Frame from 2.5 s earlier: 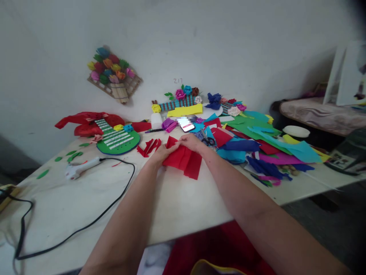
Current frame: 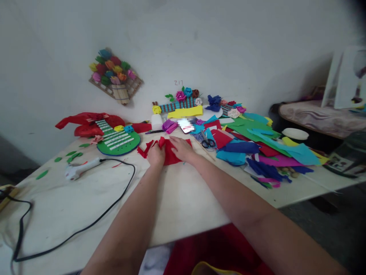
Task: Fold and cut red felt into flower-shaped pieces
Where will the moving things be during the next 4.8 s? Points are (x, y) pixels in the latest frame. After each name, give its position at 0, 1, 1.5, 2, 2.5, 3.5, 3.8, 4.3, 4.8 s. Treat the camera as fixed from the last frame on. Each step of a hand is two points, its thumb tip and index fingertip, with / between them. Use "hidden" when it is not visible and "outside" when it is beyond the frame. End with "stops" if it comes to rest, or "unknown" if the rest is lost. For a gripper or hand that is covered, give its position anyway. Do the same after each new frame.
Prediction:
red felt sheet: (172, 154) (175, 148) (177, 151) (174, 150) (173, 148) (170, 145) (170, 144) (165, 141) (158, 138)
black-handled scissors: (206, 141) (206, 141) (205, 134) (206, 136) (207, 137) (207, 134) (204, 134) (192, 142) (187, 151)
left hand: (164, 145)/(161, 146) (167, 149)/(161, 150) (167, 148)/(162, 148) (166, 145)/(161, 146) (167, 144)/(161, 147) (162, 141)/(158, 141) (162, 140)/(157, 138) (157, 137)/(152, 135) (151, 135)/(146, 134)
right hand: (173, 148)/(168, 139) (168, 157)/(167, 149) (200, 139)/(202, 137) (203, 141)/(207, 138) (203, 141)/(207, 138) (207, 137)/(209, 134) (201, 134)/(207, 134) (186, 141)/(187, 147) (186, 152)/(185, 158)

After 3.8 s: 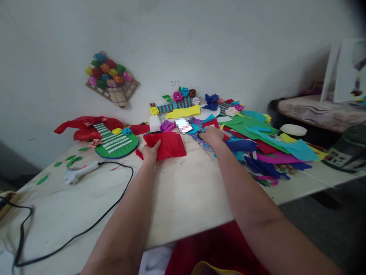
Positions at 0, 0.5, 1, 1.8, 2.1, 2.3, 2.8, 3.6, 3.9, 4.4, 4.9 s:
red felt sheet: (168, 145) (163, 142) (156, 139) (154, 139) stops
black-handled scissors: (201, 134) (188, 142) (183, 152) (171, 150) stops
left hand: (160, 141)/(156, 140) (155, 138)/(150, 137) (149, 137)/(144, 136) stops
right hand: (199, 134)/(204, 134) (184, 142)/(185, 147) (183, 153)/(183, 159) (169, 151)/(172, 156) (167, 151)/(171, 155) (168, 150)/(170, 155) (166, 152)/(171, 156) (166, 154)/(172, 155) (166, 153)/(172, 155) (165, 151)/(171, 155) (167, 148)/(170, 154)

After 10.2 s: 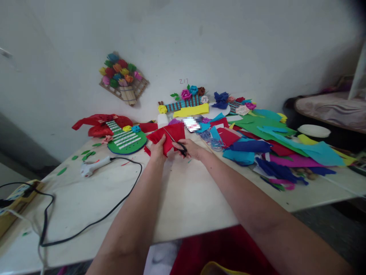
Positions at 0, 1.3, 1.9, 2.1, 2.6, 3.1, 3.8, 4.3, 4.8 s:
black-handled scissors: (177, 144) (178, 143) (178, 142) (180, 142) (181, 142) (180, 141) (180, 141) (180, 142) (187, 138)
red felt strip: hidden hidden hidden hidden (183, 133) (183, 133) (183, 133) (183, 133) (188, 151)
left hand: (165, 135)/(162, 134) (171, 136)/(169, 135) (170, 136)/(169, 136) (172, 137)/(170, 136) (174, 138)/(172, 136) (173, 137)/(171, 136) (174, 138)/(172, 136) (174, 138)/(172, 137) (172, 138)/(169, 138)
right hand: (172, 145)/(176, 149) (175, 140)/(178, 147) (173, 142)/(177, 147) (175, 140)/(179, 147) (176, 139)/(180, 146) (175, 141)/(179, 146) (175, 140)/(178, 145) (175, 140)/(179, 145) (182, 141)/(187, 139)

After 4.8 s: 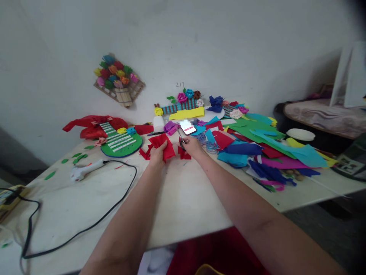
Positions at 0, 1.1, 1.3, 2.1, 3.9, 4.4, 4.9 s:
red felt sheet: (163, 144) (166, 145) (166, 146) (167, 146) (177, 145) (177, 144) (172, 142)
black-handled scissors: (182, 141) (211, 136) (210, 137) (214, 141) stops
red felt strip: (184, 154) (207, 140) stops
left hand: (168, 141)/(165, 141) (170, 142)/(167, 142) (170, 142)/(166, 143) (172, 141)/(169, 141) (172, 143)/(165, 150) (169, 142)/(166, 148) (164, 140)/(165, 145)
right hand: (178, 144)/(183, 142) (212, 140)/(215, 138) (214, 140)/(215, 137) (172, 150)/(176, 152) (182, 140)/(186, 142) (183, 139)/(182, 139) (188, 146)/(180, 139)

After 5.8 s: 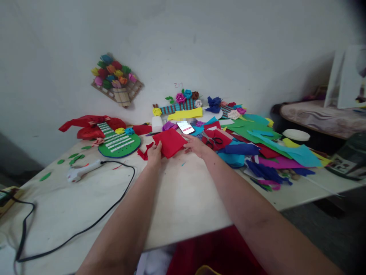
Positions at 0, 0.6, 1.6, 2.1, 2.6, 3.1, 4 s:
red felt sheet: (170, 142) (172, 143) (178, 149) (174, 148) (168, 154) hidden hidden
thin red felt square: hidden hidden (176, 136) (179, 132) (174, 141) (175, 148) (177, 156)
left hand: (162, 141)/(163, 144) (165, 141)/(166, 145) (169, 141)/(170, 142) (170, 147)/(167, 143) unknown

